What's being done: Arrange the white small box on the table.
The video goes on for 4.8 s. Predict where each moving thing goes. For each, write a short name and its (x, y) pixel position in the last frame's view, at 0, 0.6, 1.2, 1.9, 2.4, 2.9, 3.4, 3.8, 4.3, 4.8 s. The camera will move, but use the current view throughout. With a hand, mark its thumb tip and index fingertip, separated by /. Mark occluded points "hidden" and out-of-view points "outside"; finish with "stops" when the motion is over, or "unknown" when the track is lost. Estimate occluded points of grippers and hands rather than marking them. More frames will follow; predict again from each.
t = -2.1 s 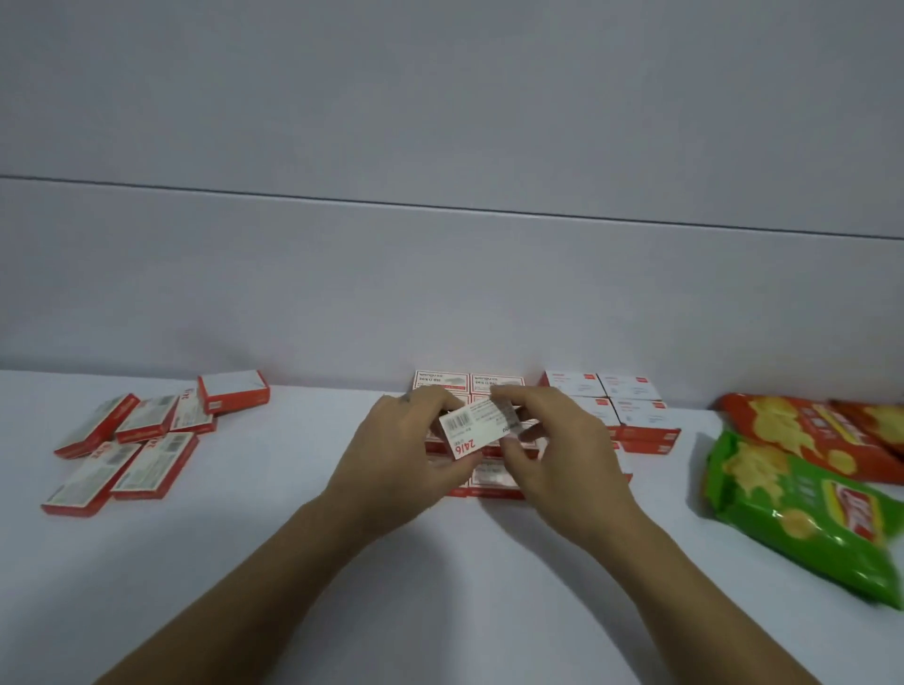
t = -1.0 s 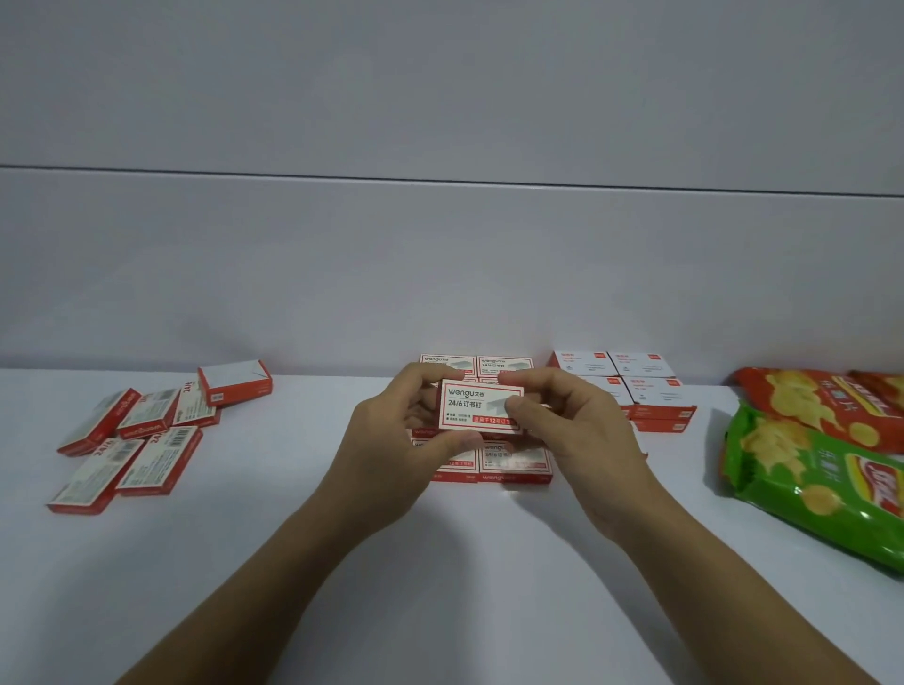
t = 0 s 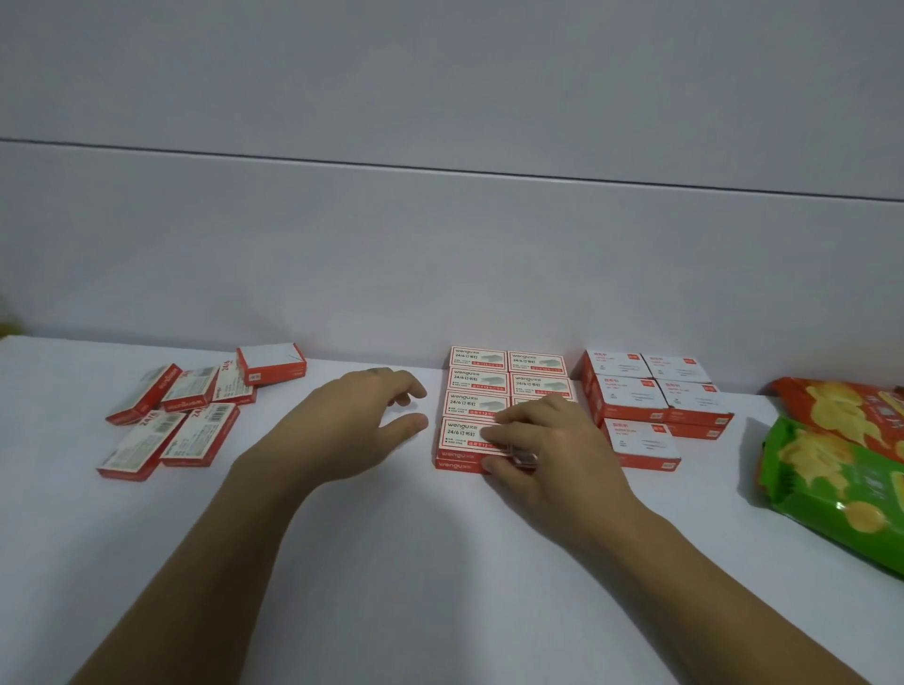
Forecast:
white and red staple box: (199, 434) (199, 434) (199, 434) (218, 471) (376, 401) (532, 408) (518, 416) (515, 410) (545, 385) (532, 399)
left hand: (426, 414)/(425, 387) (422, 410)/(420, 361) (155, 476)/(121, 420) (179, 486)/(139, 419) (377, 435)/(366, 364) (537, 439)/(533, 388) (539, 448)/(512, 384) (534, 442)/(518, 374) (528, 410)/(532, 367) (514, 427)/(519, 368)
right hand: (484, 462)/(484, 432) (476, 423)/(477, 364) (203, 485)/(191, 406) (219, 487)/(207, 445) (381, 424)/(366, 373) (519, 420)/(535, 382) (551, 394)/(525, 391) (551, 394)/(538, 385) (524, 415)/(545, 342) (540, 418)/(545, 362)

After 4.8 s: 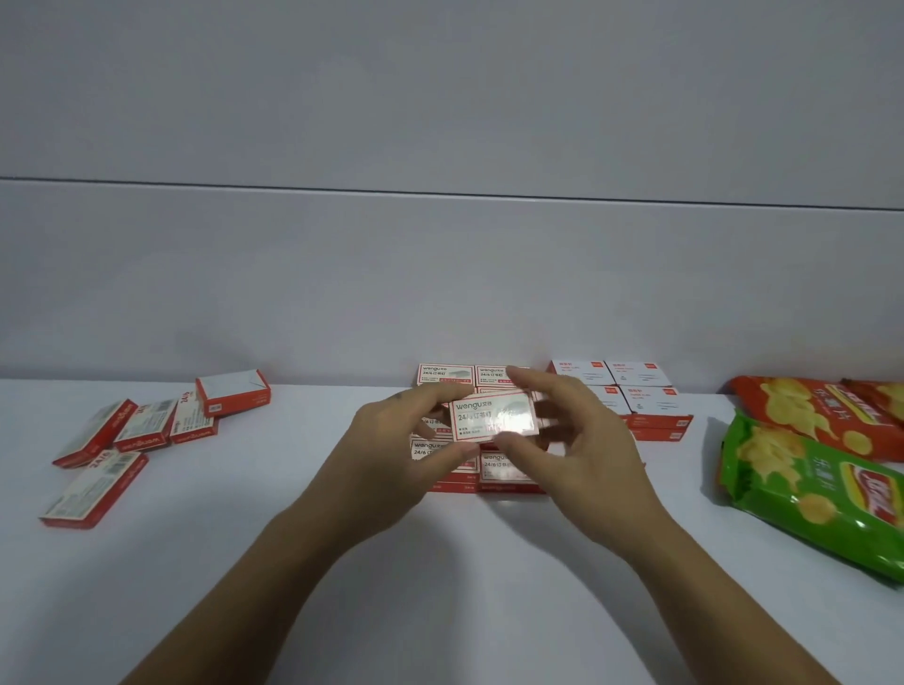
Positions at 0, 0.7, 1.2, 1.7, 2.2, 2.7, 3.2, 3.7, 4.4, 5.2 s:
white and red staple box: (493, 417) (498, 428) (518, 452) (513, 458) (499, 461) stops
white and red staple box: (95, 489) (95, 489) (95, 489) (95, 489) (95, 489) (88, 495) (81, 503) (154, 513) (413, 406) (411, 445)
left hand: (477, 444)/(478, 386) (474, 456)/(472, 396) (454, 452)/(438, 443) (456, 455)/(441, 445) (422, 442)/(410, 394) (164, 499)/(125, 441) (6, 594)/outside (110, 546)/(76, 469) (410, 432)/(409, 375) (405, 474)/(401, 418)
right hand: (503, 434)/(505, 378) (508, 458)/(507, 402) (526, 468)/(523, 437) (511, 470)/(512, 443) (446, 453)/(445, 378) (209, 506)/(199, 430) (51, 561)/(87, 493) (139, 555)/(151, 476) (436, 382)/(400, 396) (431, 434)/(431, 427)

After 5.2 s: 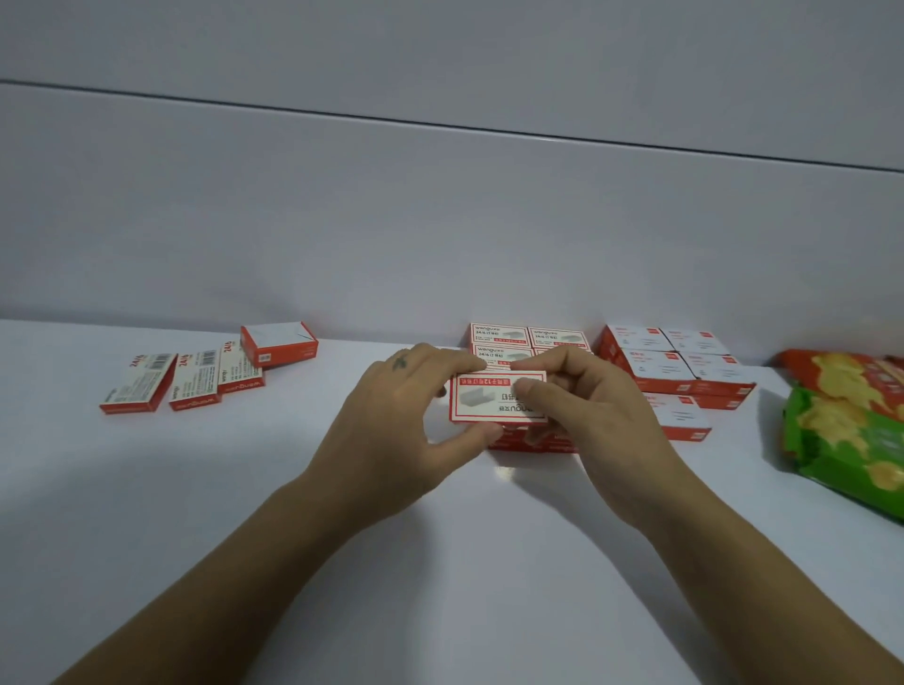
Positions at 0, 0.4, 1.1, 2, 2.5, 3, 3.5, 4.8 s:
white and red staple box: (499, 397) (485, 397) (498, 407) (508, 465) (507, 468) (490, 476) (470, 487) (470, 487)
white and red staple box: (195, 379) (195, 379) (195, 379) (195, 379) (195, 379) (195, 379) (203, 382) (376, 396)
left hand: (495, 426)/(487, 369) (473, 385)/(458, 338) (505, 442)/(496, 376) (458, 461)/(451, 420) (460, 463)/(455, 418) (357, 396)/(345, 343) (239, 398)/(218, 363) (410, 440)/(394, 359)
right hand: (516, 387)/(515, 381) (498, 432)/(504, 397) (526, 397)/(515, 376) (521, 501)/(522, 468) (522, 484)/(520, 457) (378, 432)/(394, 341) (366, 468)/(367, 399) (392, 401)/(389, 359)

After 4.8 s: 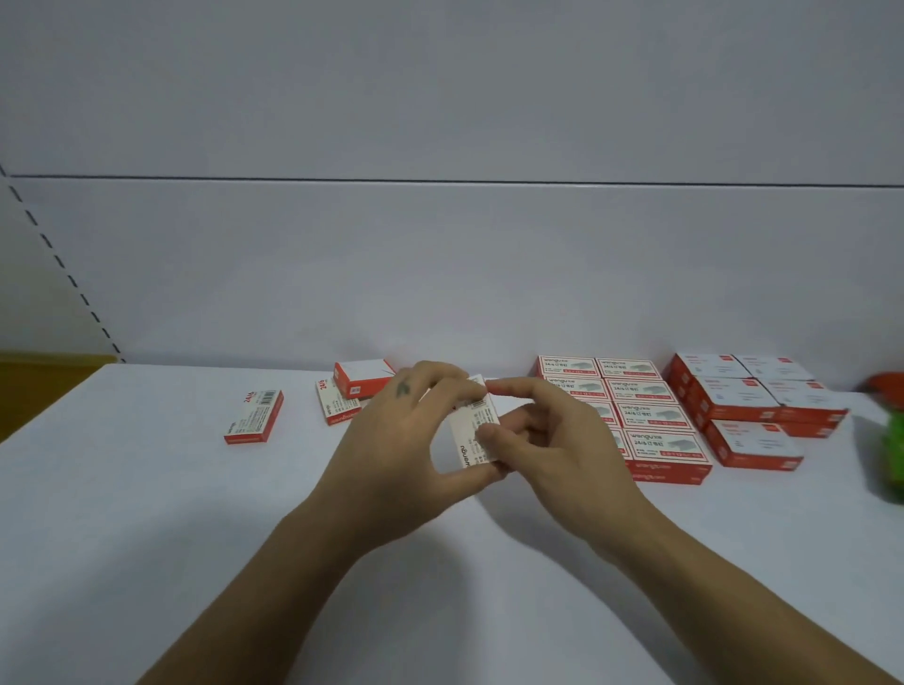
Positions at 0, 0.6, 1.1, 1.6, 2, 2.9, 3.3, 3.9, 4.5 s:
white and red staple box: (475, 424) (494, 436) (485, 419) (478, 411) (473, 445) (555, 451) (709, 494) (680, 500) (685, 498)
left hand: (506, 465)/(485, 390) (473, 444)/(482, 401) (458, 404)/(462, 425) (462, 401)/(461, 387) (469, 415)/(462, 401) (551, 484)/(541, 414) (594, 544)/(606, 494) (584, 545)/(610, 486) (550, 487)/(558, 430)
right hand: (484, 429)/(480, 390) (508, 419)/(494, 411) (505, 405)/(495, 405) (501, 420)/(505, 420) (490, 418)/(498, 428) (577, 477)/(560, 430) (710, 533)/(693, 482) (684, 520)/(670, 499) (619, 479)/(614, 424)

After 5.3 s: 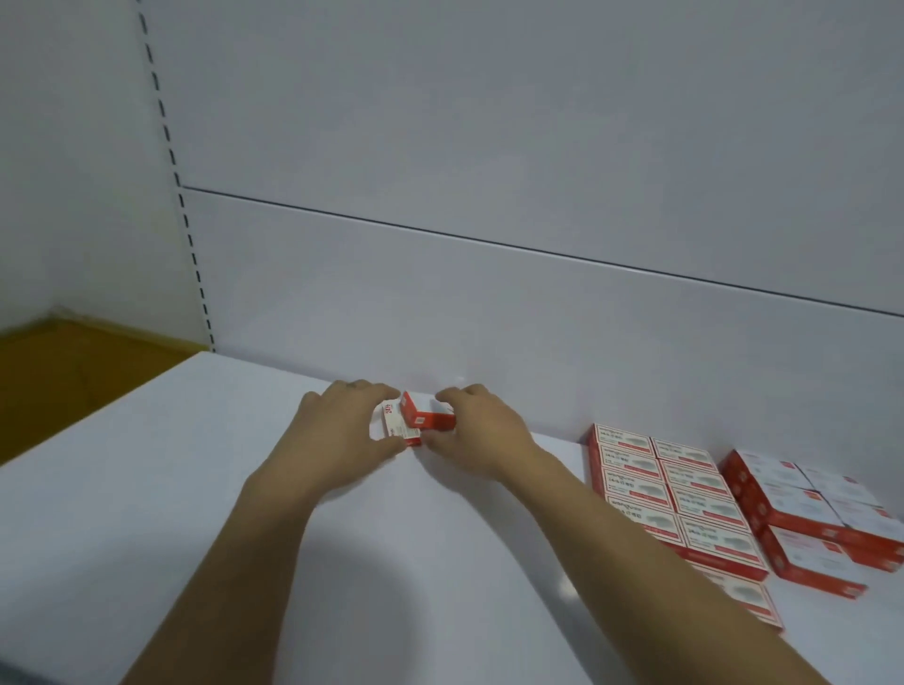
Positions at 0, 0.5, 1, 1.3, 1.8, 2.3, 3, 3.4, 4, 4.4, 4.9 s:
white and red paper clip box: (428, 410) (419, 413) (531, 429) (567, 467) (574, 483) (640, 502) outside (901, 589) (897, 584) stops
left hand: (410, 430)/(402, 386) (419, 429)/(415, 371) (535, 489)/(505, 415) (556, 514)/(543, 458) (552, 516)/(546, 454) (621, 529)/(617, 464) (725, 570)/(712, 517) (727, 605)/(714, 553) (734, 609)/(725, 557) (662, 533)/(652, 466) (407, 470)/(389, 411)
right hand: (418, 426)/(436, 401) (410, 409)/(445, 419) (554, 441)/(516, 452) (593, 479)/(549, 475) (566, 514)/(575, 446) (632, 527)/(628, 467) outside (871, 596)/(878, 568) (866, 587)/(852, 569) (761, 514)/(771, 440) (456, 462)/(453, 391)

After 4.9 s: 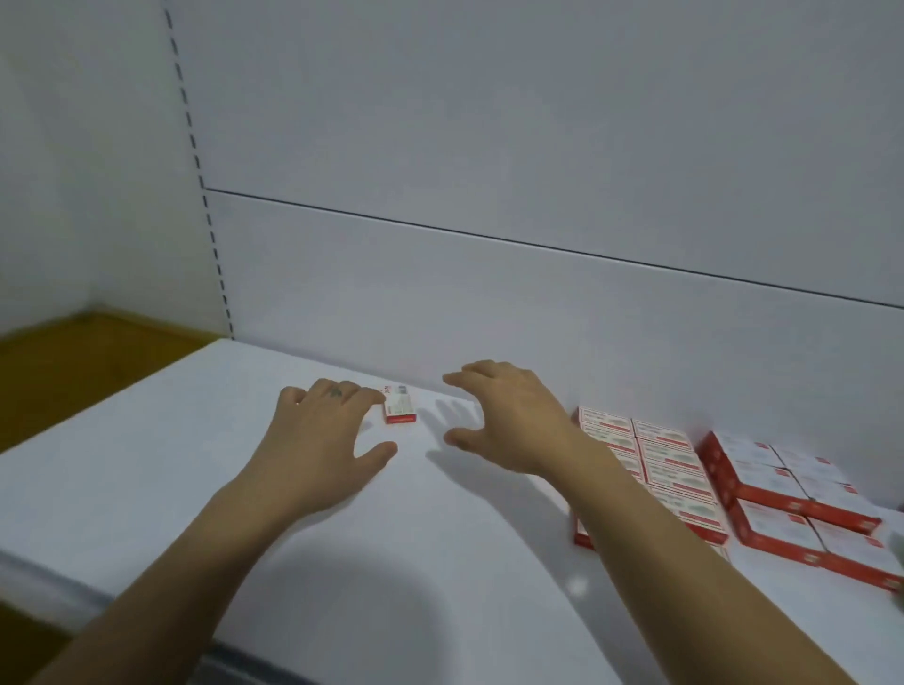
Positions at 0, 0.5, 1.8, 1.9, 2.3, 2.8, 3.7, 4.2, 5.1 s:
white and red staple box: (398, 404) (393, 403) (579, 455) (579, 460) (598, 465) (588, 448) (616, 511) stops
left hand: (399, 435)/(386, 385) (312, 445)/(295, 399) (581, 475)/(572, 435) (586, 482)/(577, 442) (594, 488)/(583, 441) (591, 472)/(577, 427) (587, 523)/(585, 498) (566, 486)/(562, 440) (311, 445)/(284, 397)
right hand: (444, 429)/(444, 369) (374, 420)/(395, 412) (581, 471)/(592, 420) (562, 472)/(579, 428) (600, 456)/(577, 445) (614, 469)/(603, 424) (619, 531)/(632, 519) (585, 488)/(590, 436) (302, 432)/(323, 398)

